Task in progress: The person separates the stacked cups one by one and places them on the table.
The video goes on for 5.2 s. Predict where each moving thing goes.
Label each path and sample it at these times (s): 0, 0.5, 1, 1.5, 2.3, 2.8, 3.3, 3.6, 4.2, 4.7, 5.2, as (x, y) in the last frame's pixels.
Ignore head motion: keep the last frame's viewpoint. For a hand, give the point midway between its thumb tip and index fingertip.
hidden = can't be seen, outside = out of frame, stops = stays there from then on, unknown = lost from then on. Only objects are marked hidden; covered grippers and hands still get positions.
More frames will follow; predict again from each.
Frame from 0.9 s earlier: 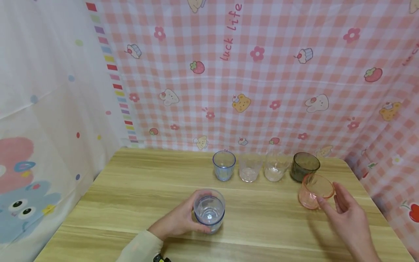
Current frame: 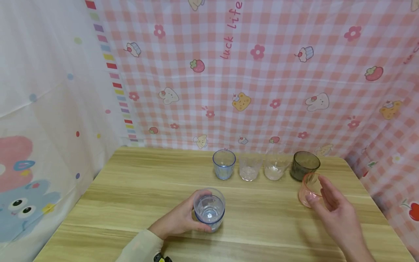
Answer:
clear cup: (209, 207) (209, 207) (209, 207) (209, 207) (209, 207) (209, 207) (209, 207) (209, 206) (209, 205) (210, 201) (216, 193)
right hand: (308, 183) (283, 183) (260, 187) (243, 192) (224, 197) (215, 199) (211, 200) (211, 200) (211, 199) (211, 194) (217, 186)

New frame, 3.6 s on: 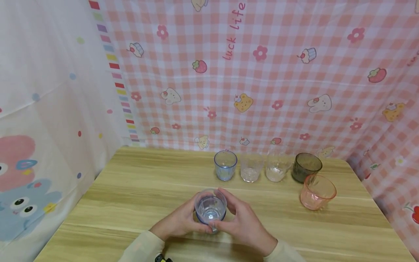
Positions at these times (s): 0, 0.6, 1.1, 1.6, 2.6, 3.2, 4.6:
clear cup: (211, 207) (211, 206) (212, 202) (218, 194) (245, 188) (264, 190) (282, 192)
right hand: (213, 201) (212, 200) (213, 195) (219, 187) (245, 181) (263, 181) (284, 185)

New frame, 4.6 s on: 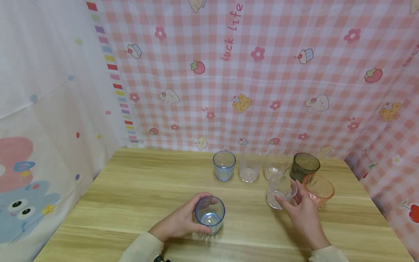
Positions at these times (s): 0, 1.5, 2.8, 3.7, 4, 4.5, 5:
blue translucent cup: (209, 215) (220, 207) (250, 191) stops
left hand: (212, 208) (221, 198) (249, 183) (250, 182) (249, 182) (237, 175) (213, 170)
right hand: (282, 185) (284, 185) (284, 185) (284, 185) (286, 185) (288, 178) (267, 177)

